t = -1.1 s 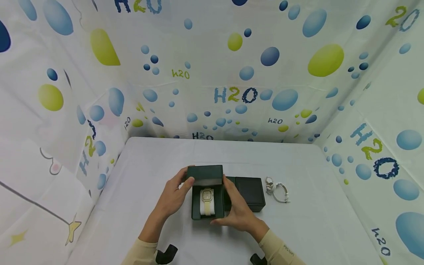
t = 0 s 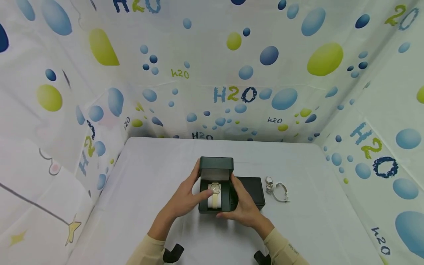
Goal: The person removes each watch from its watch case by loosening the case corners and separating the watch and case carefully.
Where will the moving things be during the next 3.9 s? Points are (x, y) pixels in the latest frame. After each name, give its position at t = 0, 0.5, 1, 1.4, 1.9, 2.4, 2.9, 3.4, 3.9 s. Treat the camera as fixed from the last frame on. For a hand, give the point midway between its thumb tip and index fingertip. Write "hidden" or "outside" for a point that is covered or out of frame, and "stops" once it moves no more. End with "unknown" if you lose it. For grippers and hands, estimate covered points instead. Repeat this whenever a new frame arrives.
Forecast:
dark green hinged watch box: (215, 188) (219, 185) (222, 183) stops
gold watch with cream strap: (215, 188) (219, 186) (221, 184) stops
white watch cushion: (215, 197) (219, 193) (221, 191) stops
left hand: (200, 175) (206, 176) (209, 174) (210, 174) (205, 177) (211, 188) (217, 190) stops
right hand: (219, 193) (223, 190) (225, 189) (227, 187) (227, 188) (229, 185) (224, 187) stops

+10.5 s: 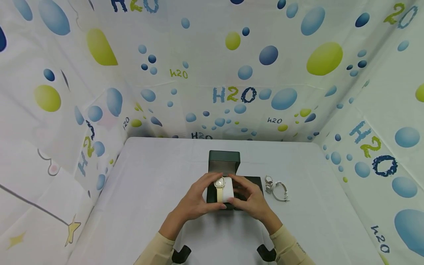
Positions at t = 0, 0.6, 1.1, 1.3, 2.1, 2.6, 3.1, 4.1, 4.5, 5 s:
gold watch with cream strap: (219, 183) (216, 180) (216, 184) (215, 183) (209, 180) stops
left hand: (219, 190) (215, 186) (216, 184) (215, 184) (208, 180) stops

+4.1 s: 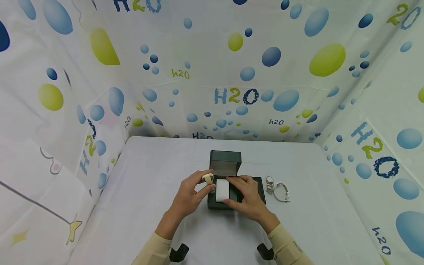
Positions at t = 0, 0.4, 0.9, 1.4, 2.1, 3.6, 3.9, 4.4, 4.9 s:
gold watch with cream strap: (209, 179) (209, 179) (210, 179) (210, 179) (221, 183) (232, 187) (239, 185) (251, 184) (262, 185)
left hand: (209, 179) (209, 179) (210, 179) (210, 180) (219, 182) (220, 182) (218, 181) stops
right hand: (220, 189) (220, 189) (220, 189) (221, 189) (220, 187) (226, 189) (233, 186) (245, 186) (257, 187)

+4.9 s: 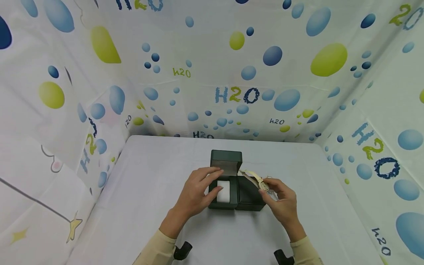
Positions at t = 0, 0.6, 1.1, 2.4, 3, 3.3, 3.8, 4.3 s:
gold watch with cream strap: (262, 185) (273, 183) (278, 184) (292, 188) (293, 190) stops
right hand: (257, 187) (266, 183) (271, 184) (286, 187) stops

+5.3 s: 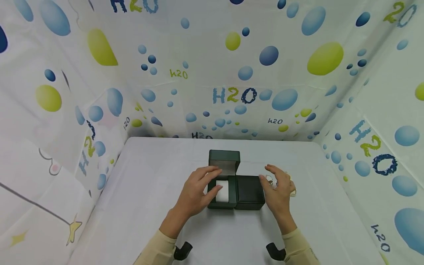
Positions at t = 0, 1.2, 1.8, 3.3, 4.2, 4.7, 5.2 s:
left hand: (216, 179) (215, 178) (208, 166) (208, 152) (209, 162) (209, 165) (208, 168)
right hand: (258, 172) (230, 175) (226, 181) (224, 191) stops

